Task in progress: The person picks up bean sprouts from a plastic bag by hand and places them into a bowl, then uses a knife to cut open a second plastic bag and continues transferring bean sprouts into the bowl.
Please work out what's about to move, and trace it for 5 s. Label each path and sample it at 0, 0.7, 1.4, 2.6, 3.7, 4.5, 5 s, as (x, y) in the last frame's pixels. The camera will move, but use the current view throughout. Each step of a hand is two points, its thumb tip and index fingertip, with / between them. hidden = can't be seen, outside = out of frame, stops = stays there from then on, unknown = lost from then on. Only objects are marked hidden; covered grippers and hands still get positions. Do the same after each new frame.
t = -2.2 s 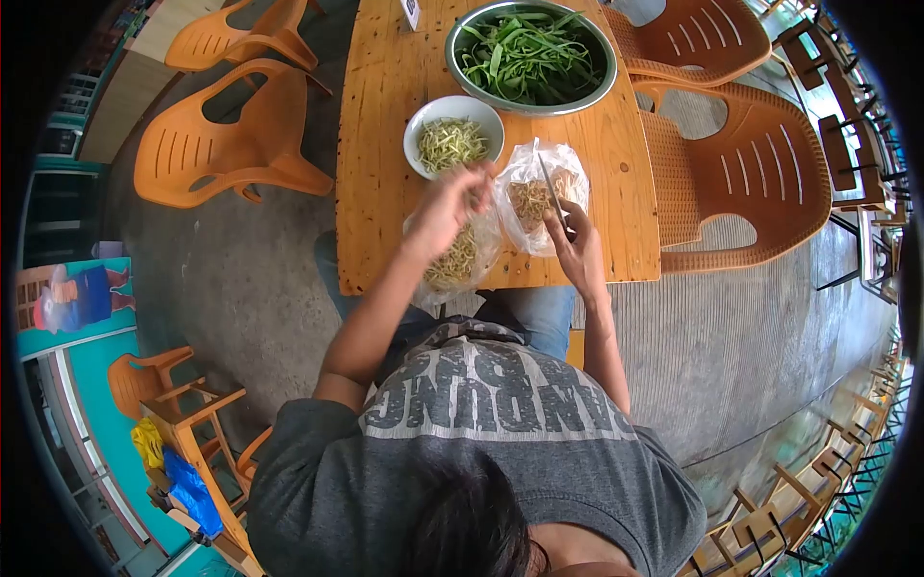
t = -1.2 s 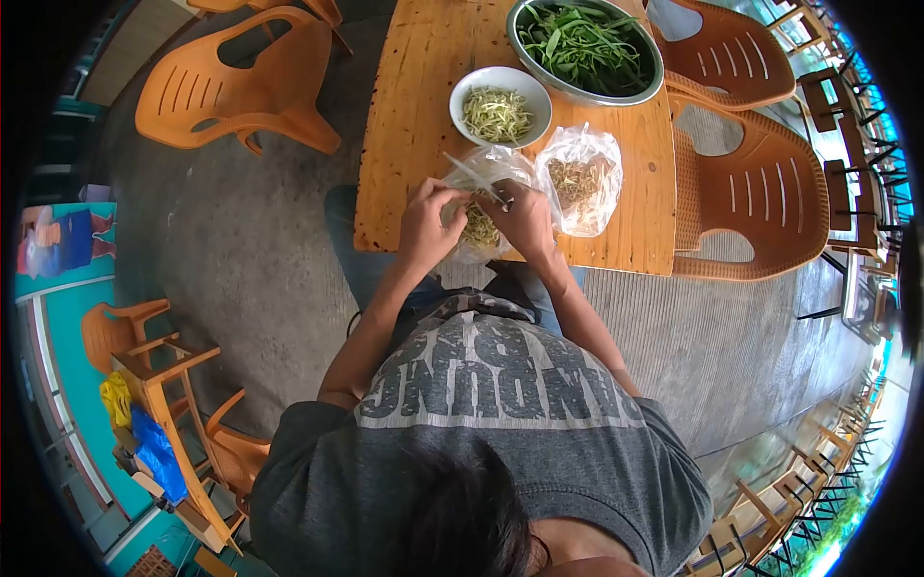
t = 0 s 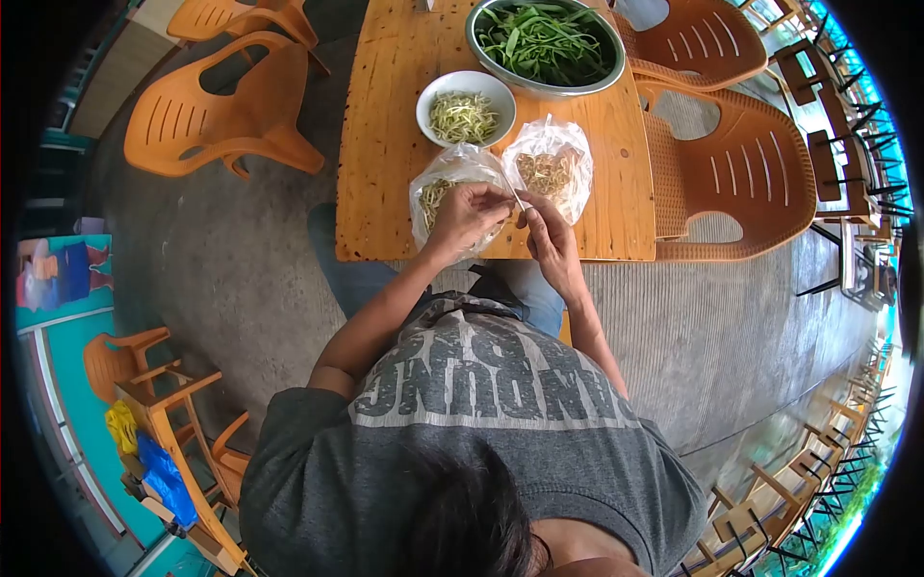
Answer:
kitchen knife with black handle: (517, 199) (579, 181) (454, 190) (503, 187) (579, 185) (459, 192) (483, 186)
left hand: (509, 207)/(511, 203) (511, 217)/(510, 204) (401, 186)/(409, 176) (489, 195)/(491, 195) (470, 218)/(478, 229) (399, 206)/(406, 207) (446, 205)/(452, 199)
right hand: (531, 212)/(518, 199) (563, 193)/(565, 193) (453, 204)/(459, 193) (516, 190)/(502, 177) (565, 188)/(573, 196) (455, 209)/(466, 203) (455, 204)/(458, 215)

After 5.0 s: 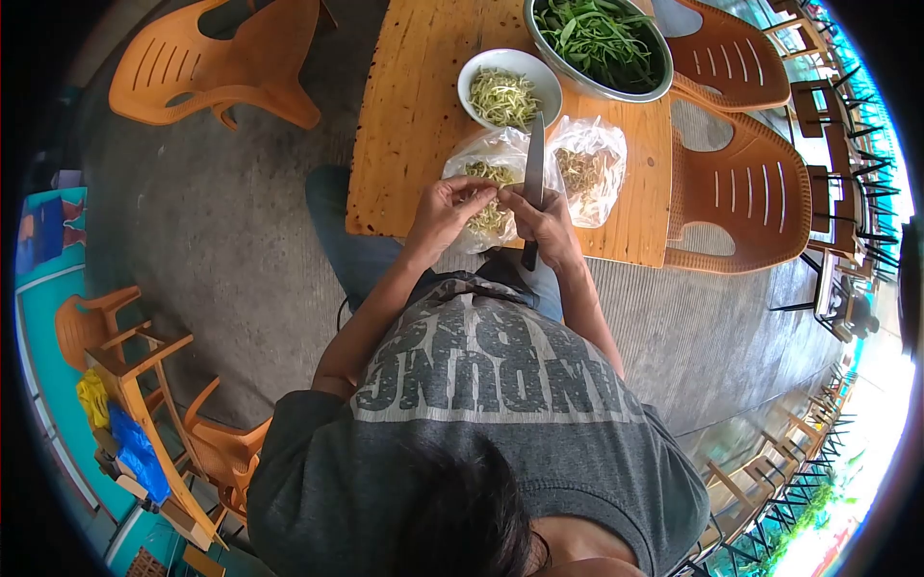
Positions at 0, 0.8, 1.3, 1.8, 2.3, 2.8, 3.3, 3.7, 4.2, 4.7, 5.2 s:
kitchen knife with black handle: (534, 180) (571, 188) (588, 192) (602, 191) (536, 183) (518, 181) (534, 175) (562, 186) (584, 186) (597, 184) (526, 183)
left hand: (492, 194)/(497, 187) (561, 187)/(563, 188) (580, 195)/(583, 196) (545, 216)/(552, 226) (458, 161)/(477, 160) (463, 176)/(471, 188) (512, 195)/(510, 190) (544, 179)/(549, 181) (574, 184)/(578, 184) (533, 211)/(542, 211) (431, 176)/(446, 181)
right hand: (504, 195)/(500, 205) (587, 202)/(573, 186) (602, 206)/(594, 193) (599, 194)/(600, 177) (521, 193)/(531, 192) (502, 190)/(510, 184) (521, 200)/(525, 196) (576, 195)/(566, 173) (593, 200)/(587, 184) (583, 206)/(594, 204) (512, 191)/(522, 190)

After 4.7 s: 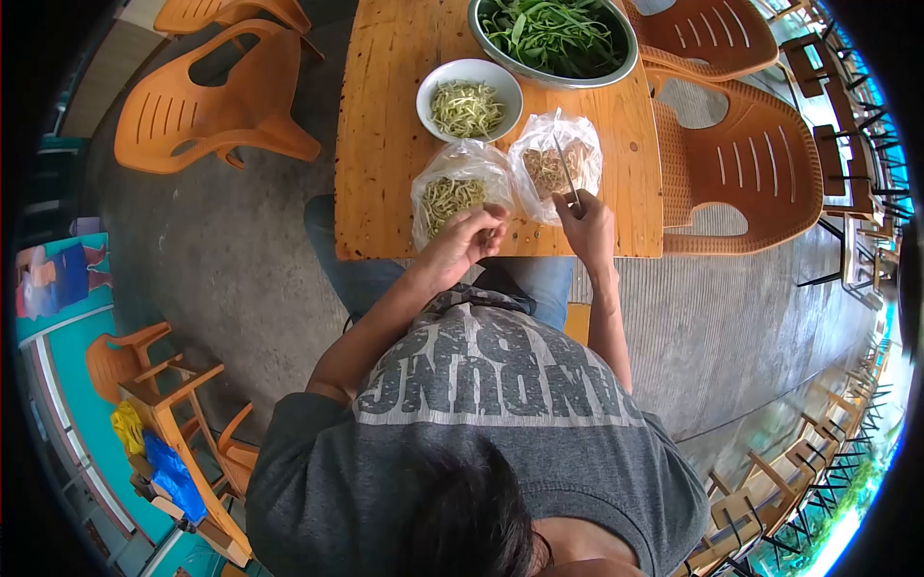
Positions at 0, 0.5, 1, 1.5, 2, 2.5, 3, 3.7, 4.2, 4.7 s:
kitchen knife with black handle: (569, 179) (489, 191) (481, 179) (517, 186) (502, 202) (541, 203) (533, 206) (532, 208) (535, 202) (573, 180)
left hand: (494, 218)/(504, 217) (392, 199)/(407, 202) (442, 209)/(450, 210) (457, 206)/(463, 201) (483, 194)/(484, 190) (517, 194)/(520, 192) (515, 195)/(514, 193) (516, 197)/(514, 197) (523, 202)/(523, 199) (465, 145)/(474, 153)
right hand: (557, 204)/(570, 201) (475, 201)/(487, 198) (467, 212)/(474, 206) (497, 204)/(494, 195) (514, 208)/(498, 191) (550, 209)/(533, 192) (544, 211)/(530, 196) (546, 210)/(527, 194) (542, 209)/(534, 201) (564, 195)/(570, 189)

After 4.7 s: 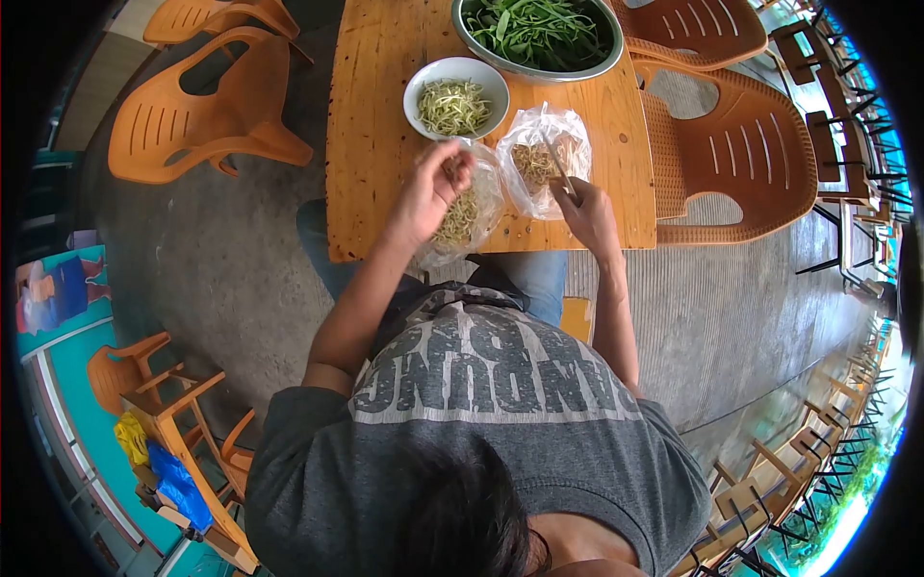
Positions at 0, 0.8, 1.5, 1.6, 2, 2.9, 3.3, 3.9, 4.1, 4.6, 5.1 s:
kitchen knife with black handle: (562, 173) (468, 202) (458, 202) (452, 201) (497, 188) (546, 190) (549, 186) (556, 186) (566, 175) (524, 188) (470, 192)
left hand: (451, 143)/(460, 150) (399, 98)/(423, 94) (415, 200)/(421, 190) (410, 199)/(415, 189) (439, 211)/(438, 204) (532, 181)/(532, 177) (539, 186)/(538, 182) (537, 186)/(534, 185) (477, 118)/(477, 117) (435, 109)/(442, 97) (415, 139)/(423, 133)
right hand: (553, 188)/(559, 183) (460, 216)/(475, 213) (458, 221)/(465, 206) (455, 220)/(463, 206) (464, 207)/(465, 208) (561, 197)/(541, 180) (559, 196)/(546, 182) (568, 189)/(554, 177) (560, 188)/(564, 174) (512, 199)/(517, 193) (478, 210)/(488, 205)

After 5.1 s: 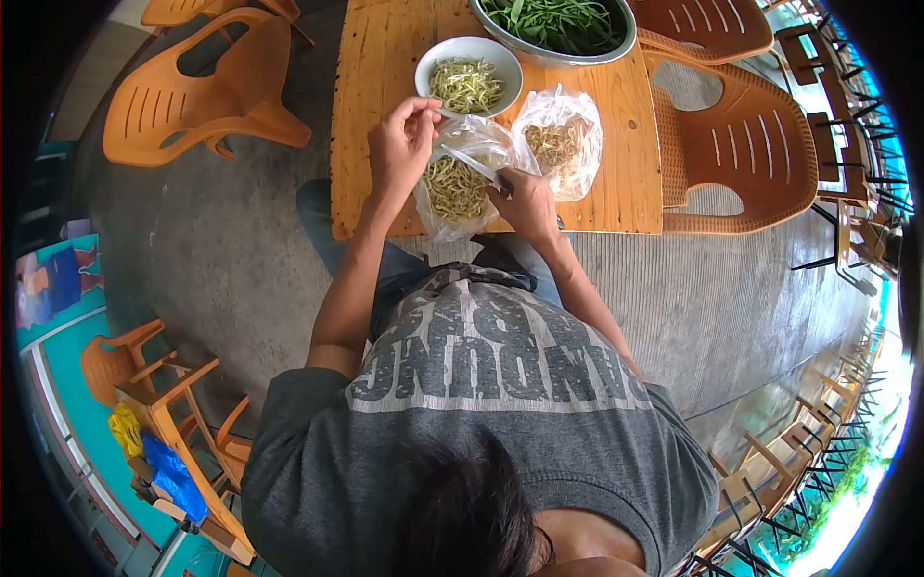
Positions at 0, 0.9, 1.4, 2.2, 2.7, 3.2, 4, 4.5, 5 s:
kitchen knife with black handle: (482, 170) (512, 187) (549, 189) (543, 189) (568, 163) (500, 186) (486, 165) (480, 172) (514, 181)
left hand: (431, 112)/(439, 107) (483, 208)/(480, 201) (490, 190)/(494, 186) (532, 186)/(534, 184) (522, 234)/(534, 229) (415, 231)/(424, 229) (433, 187)/(440, 182) (458, 193)/(459, 189) (471, 173)/(475, 168)
right hand: (490, 188)/(499, 184) (500, 212)/(497, 206) (565, 197)/(550, 179) (555, 202)/(542, 185) (559, 183)/(576, 161) (485, 200)/(491, 188) (468, 200)/(473, 192) (471, 197)/(472, 182) (521, 181)/(497, 166)

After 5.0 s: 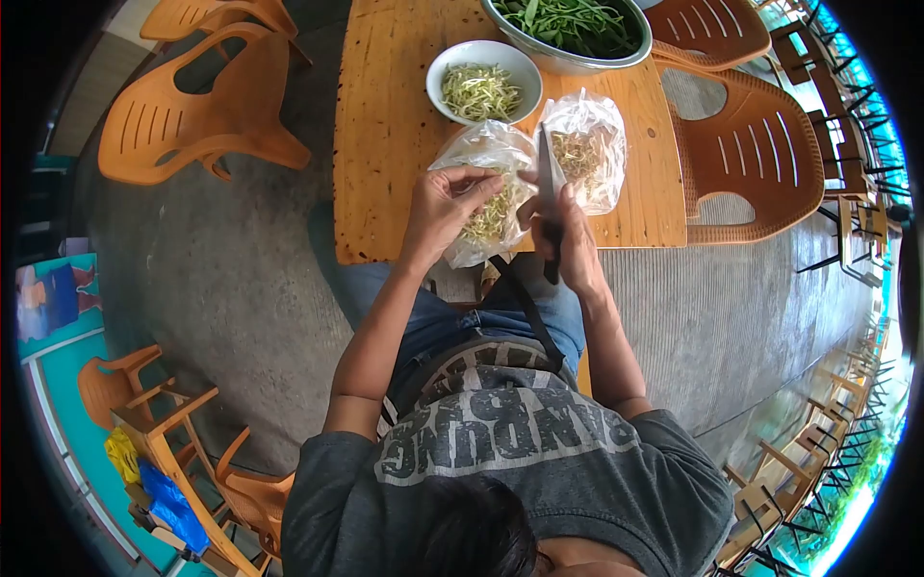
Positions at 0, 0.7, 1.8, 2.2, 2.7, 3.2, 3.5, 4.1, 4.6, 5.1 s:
kitchen knife with black handle: (547, 190) (555, 193) (487, 199) (497, 188) (532, 171) (528, 173) (526, 176) (542, 189) (572, 182) (573, 183)
left hand: (499, 183)/(502, 178) (545, 189)/(543, 186) (404, 203)/(414, 208) (409, 197)/(423, 208) (467, 192)/(471, 182) (476, 194)/(481, 187) (485, 197)/(488, 192) (514, 183)/(513, 177) (562, 183)/(564, 180) (565, 196)/(566, 194)
right hand: (558, 190)/(526, 175) (568, 203)/(552, 183) (497, 215)/(500, 199) (493, 207)/(496, 195) (502, 183)/(499, 184) (505, 181)/(500, 194) (497, 184)/(493, 188) (556, 197)/(539, 170) (585, 199)/(573, 176) (583, 197)/(574, 182)

